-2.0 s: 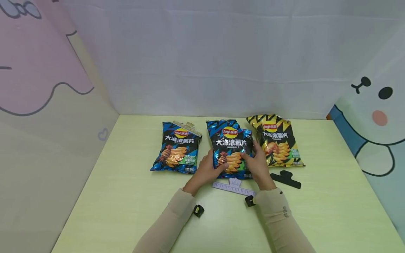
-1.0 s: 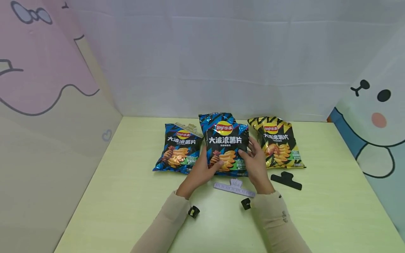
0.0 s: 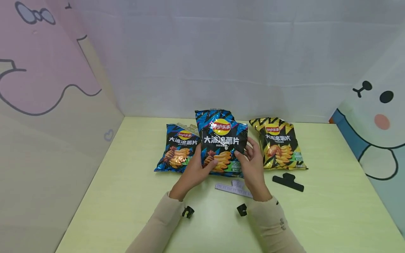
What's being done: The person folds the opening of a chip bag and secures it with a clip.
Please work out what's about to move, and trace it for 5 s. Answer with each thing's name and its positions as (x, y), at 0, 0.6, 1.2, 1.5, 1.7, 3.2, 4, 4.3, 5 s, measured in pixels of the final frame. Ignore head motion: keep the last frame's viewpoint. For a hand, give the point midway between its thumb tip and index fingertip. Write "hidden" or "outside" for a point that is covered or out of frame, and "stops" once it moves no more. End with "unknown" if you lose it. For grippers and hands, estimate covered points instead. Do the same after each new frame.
blue Lay's chip bag: (223, 144) (218, 147) (209, 155) (206, 157) (206, 160) (205, 173) stops
left hand: (208, 149) (205, 153) (196, 160) unknown
right hand: (241, 144) (238, 147) (229, 154) (226, 156) (226, 158) (224, 164) stops

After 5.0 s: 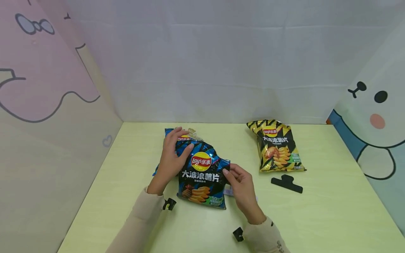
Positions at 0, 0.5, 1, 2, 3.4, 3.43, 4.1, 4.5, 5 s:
left hand: (189, 139) (201, 142) (203, 142) (205, 146) (204, 149) (204, 149) unknown
right hand: (222, 168) (222, 168) (224, 167) (230, 167) (226, 170) (226, 169) (226, 168) (232, 170) (233, 181)

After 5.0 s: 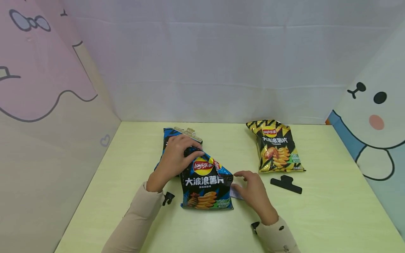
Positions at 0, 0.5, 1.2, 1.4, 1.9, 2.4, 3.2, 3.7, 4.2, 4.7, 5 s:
lavender bag clip: (235, 193) (236, 192) (240, 183) (240, 181) (239, 175) (243, 171) (231, 172) (226, 170) (224, 170) (222, 172) (220, 172)
right hand: (232, 181) (234, 189) (237, 181) (237, 178) (241, 172) (248, 166) (235, 167) (230, 166) (228, 166) stops

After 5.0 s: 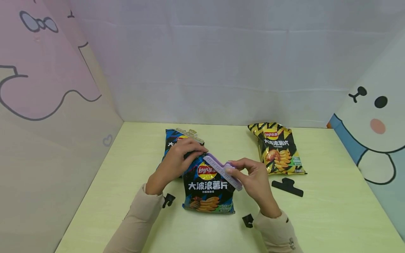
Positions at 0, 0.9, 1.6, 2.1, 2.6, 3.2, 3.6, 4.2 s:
blue Lay's chip bag: (208, 185) (209, 185) (213, 185) (217, 182) (219, 181) (223, 169) (225, 162) (225, 159)
lavender bag clip: (223, 171) (222, 171) (227, 169) (231, 167) (233, 166) (237, 152) (237, 145) (234, 143)
left hand: (203, 153) (205, 150) (199, 145) (201, 172) (211, 184) (212, 172) (210, 167) (212, 159)
right hand: (227, 167) (225, 165) (229, 163) (234, 160) (237, 159) (239, 144) (239, 136) (236, 137)

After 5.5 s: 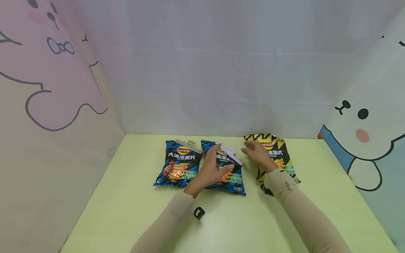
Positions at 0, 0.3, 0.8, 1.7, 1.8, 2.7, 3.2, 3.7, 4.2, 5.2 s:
yellow Lay's chip bag: (273, 158) (273, 158) (273, 158) (272, 158) (272, 158) (270, 158) (262, 152) (252, 149) (243, 151) (223, 172)
left hand: (226, 153) (235, 151) (255, 156) (261, 159) (260, 159) (262, 159) (254, 154) (241, 152) (228, 156) (209, 176)
right hand: (243, 145) (252, 142) (278, 146) (286, 153) (285, 154) (285, 156) (278, 151) (268, 147) (258, 150) (239, 175)

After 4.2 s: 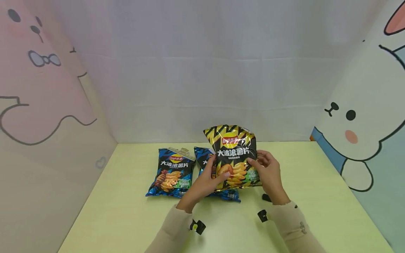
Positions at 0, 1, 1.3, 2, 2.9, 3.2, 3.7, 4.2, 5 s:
yellow Lay's chip bag: (235, 157) (215, 179) (211, 189) (210, 193) (211, 194) stops
left hand: (220, 162) (201, 183) (200, 190) (186, 172) (208, 167) (209, 167) (207, 167) (209, 171) (213, 175)
right hand: (250, 155) (232, 181) (228, 189) (226, 195) (227, 196) (228, 188) (229, 180) stops

